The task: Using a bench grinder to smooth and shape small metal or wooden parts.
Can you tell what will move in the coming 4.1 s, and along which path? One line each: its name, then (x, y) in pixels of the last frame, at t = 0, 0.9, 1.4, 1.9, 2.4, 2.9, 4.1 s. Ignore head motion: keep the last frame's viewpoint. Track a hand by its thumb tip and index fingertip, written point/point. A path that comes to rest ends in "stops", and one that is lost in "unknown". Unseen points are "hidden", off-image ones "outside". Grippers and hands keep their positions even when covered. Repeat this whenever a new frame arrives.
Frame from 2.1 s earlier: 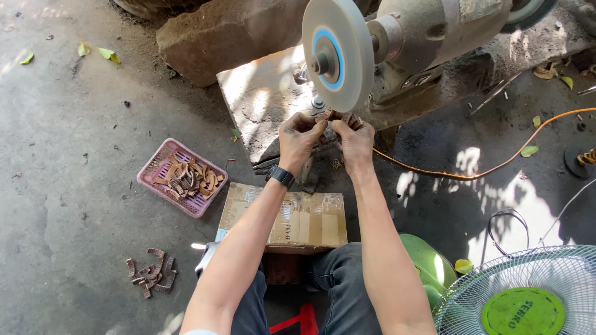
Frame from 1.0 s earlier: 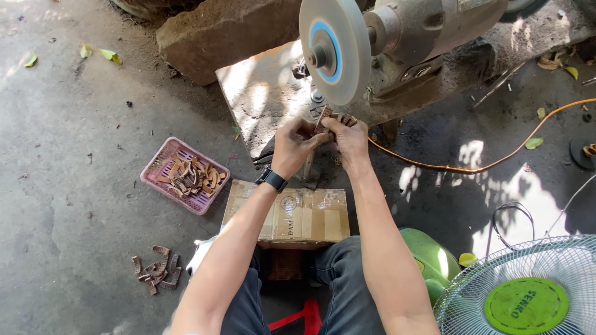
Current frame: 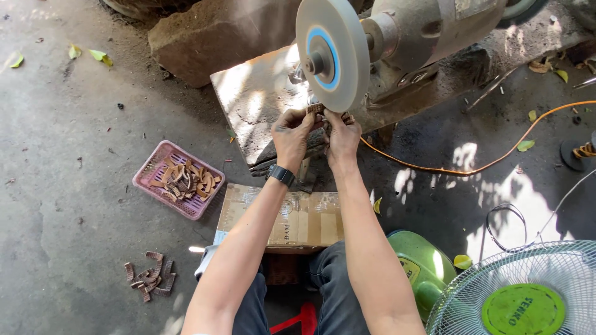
small ridged wooden piece: (316, 109) (315, 116) (313, 112) (308, 129) hidden hidden hidden
handful of curved wooden pieces: (346, 119) (343, 118) (339, 116) (321, 144) (219, 173) (196, 195) hidden
bunch of curved brown wooden pieces: (149, 278) (149, 278) (149, 278) (149, 278) (149, 278) (149, 278) (180, 260)
left hand: (311, 113)/(310, 114) (316, 122)/(312, 123) (313, 119)/(310, 120) (307, 138)/(303, 132) (193, 162)/(218, 150) (173, 194)/(193, 186) (199, 264)/(183, 257)
right hand: (328, 108)/(331, 107) (324, 118)/(326, 120) (321, 118)/(323, 120) (316, 118)/(312, 122) (196, 160)/(209, 155) (185, 193)/(194, 182) (146, 270)/(148, 252)

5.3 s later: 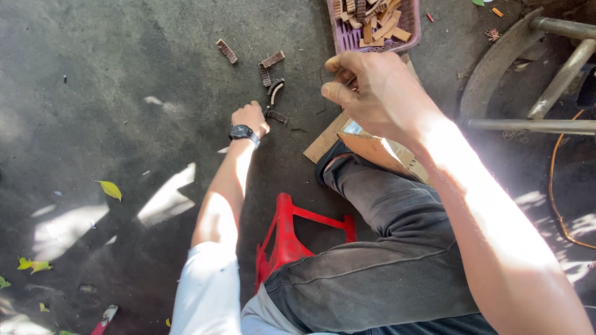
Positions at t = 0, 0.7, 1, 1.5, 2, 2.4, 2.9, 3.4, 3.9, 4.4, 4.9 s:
bunch of curved brown wooden pieces: hidden (459, 206) outside outside outside outside outside outside outside outside outside
small ridged wooden piece: hidden hidden hidden (595, 173) outside outside outside outside outside outside outside
left hand: (263, 123)/(256, 114) (428, 124)/(450, 114) outside (594, 145)/outside (592, 137)/(585, 138) outside outside outside outside outside outside
right hand: (327, 89)/(332, 66) (440, 119)/(408, 110) outside outside/(591, 184) outside/(595, 175) outside outside outside outside outside outside

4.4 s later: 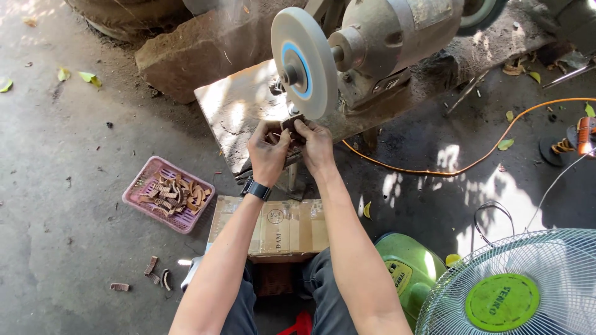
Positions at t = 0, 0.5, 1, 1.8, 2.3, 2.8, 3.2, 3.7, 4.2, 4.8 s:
bunch of curved brown wooden pieces: (287, 139) (299, 141) (301, 140) (291, 149) (291, 142) (296, 140) (301, 142) (303, 145) (297, 145) (289, 153)
small ridged wooden piece: (292, 122) (304, 121) (304, 119) (301, 119) (297, 118) (293, 115) (301, 122) (304, 123) (297, 122) (315, 128)
left hand: (287, 130)/(282, 127) (302, 120)/(297, 123) (304, 119)/(298, 122) (302, 134)/(296, 131) (291, 119)/(290, 122) (289, 119)/(287, 121) (301, 129)/(297, 129) (304, 128)/(297, 130) (298, 128)/(291, 130) (284, 121)/(292, 131)
right hand: (300, 121)/(294, 120) (313, 119)/(306, 111) (313, 119)/(307, 108) (306, 119)/(303, 116) (305, 124)/(305, 118) (306, 113)/(302, 111) (313, 120)/(308, 119) (314, 126)/(308, 115) (306, 126)/(300, 114) (321, 117)/(317, 118)

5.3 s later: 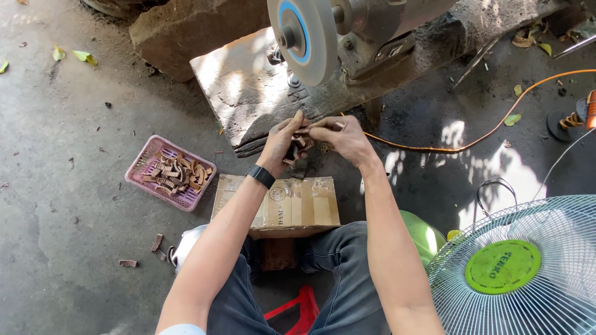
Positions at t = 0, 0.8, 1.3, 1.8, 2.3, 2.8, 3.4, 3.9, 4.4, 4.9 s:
bunch of curved brown wooden pieces: (298, 146) (304, 134) (317, 129) (311, 129) (314, 126) (313, 127) (310, 134) (301, 140) (320, 128) (309, 128)
small ridged wooden piece: (304, 131) (314, 107) (326, 106) (310, 103) (315, 105) (315, 104) (315, 105) (316, 112) (328, 105) (306, 104)
left hand: (298, 111)/(309, 124) (304, 112)/(305, 112) (317, 104)/(317, 104) (307, 109)/(304, 110) (313, 111)/(308, 110) (313, 111)/(306, 111) (312, 113)/(306, 114) (310, 119)/(307, 108) (317, 105)/(317, 107) (300, 114)/(296, 113)
right hand: (311, 135)/(307, 131) (321, 109)/(322, 106) (332, 98)/(333, 94) (321, 103)/(323, 99) (328, 105)/(324, 102) (327, 108)/(320, 100) (324, 112)/(319, 101) (322, 111)/(320, 104) (336, 105)/(337, 100) (317, 102)/(316, 105)

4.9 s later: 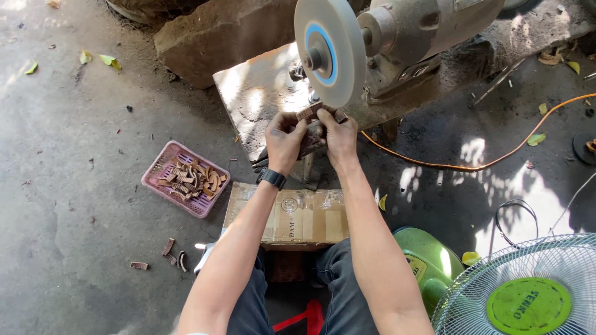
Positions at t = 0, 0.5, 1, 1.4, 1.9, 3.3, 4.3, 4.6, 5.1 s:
bunch of curved brown wooden pieces: (313, 135) (323, 135) (323, 136) (320, 136) (298, 142) (326, 130) (320, 134) stops
small ridged wooden piece: (310, 111) (326, 112) (325, 110) (319, 112) (330, 123) hidden hidden hidden hidden
left hand: (304, 121)/(300, 119) (327, 113)/(321, 115) (326, 115)/(319, 117) (319, 117)/(313, 119) (287, 109)/(305, 121) (325, 109)/(325, 106) (323, 112)/(317, 114) (320, 116)/(315, 117) (320, 118)/(315, 119)
right hand: (321, 109)/(320, 112) (340, 110)/(336, 104) (340, 110)/(336, 106) (333, 114)/(327, 109) (317, 129)/(321, 120) (343, 102)/(344, 97) (333, 110)/(329, 106) (330, 115)/(326, 111) (327, 118)/(323, 108)

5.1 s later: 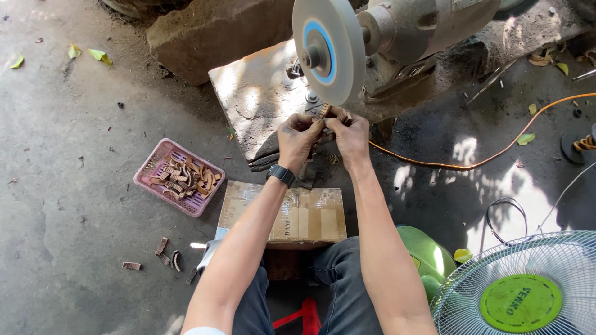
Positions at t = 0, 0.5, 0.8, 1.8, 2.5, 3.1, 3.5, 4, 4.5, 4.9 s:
bunch of curved brown wooden pieces: (320, 138) (305, 137) (308, 136) (310, 138) (321, 134) (323, 135) (325, 136) (297, 142) (303, 150) (302, 148)
small ridged wooden piece: (323, 112) (320, 113) (315, 116) (314, 117) (321, 114) (322, 114) (325, 113) (339, 127) hidden hidden
small ridged wooden piece: hidden hidden hidden hidden hidden hidden hidden hidden (309, 145) (318, 124)
left hand: (320, 120)/(315, 121) (321, 129)/(312, 123) (312, 119)/(312, 115) (311, 124)/(304, 120) (322, 116)/(317, 117) (324, 116)/(318, 118) (324, 120)/(322, 121) (294, 116)/(300, 121) (304, 122)/(311, 129) (306, 121)/(308, 120)
right hand: (327, 120)/(323, 111) (322, 116)/(321, 114) (322, 124)/(322, 116) (323, 117)/(324, 119) (331, 115)/(327, 109) (333, 114)/(329, 108) (335, 111)/(334, 107) (341, 111)/(341, 112) (315, 133)/(319, 136) (328, 122)/(330, 123)

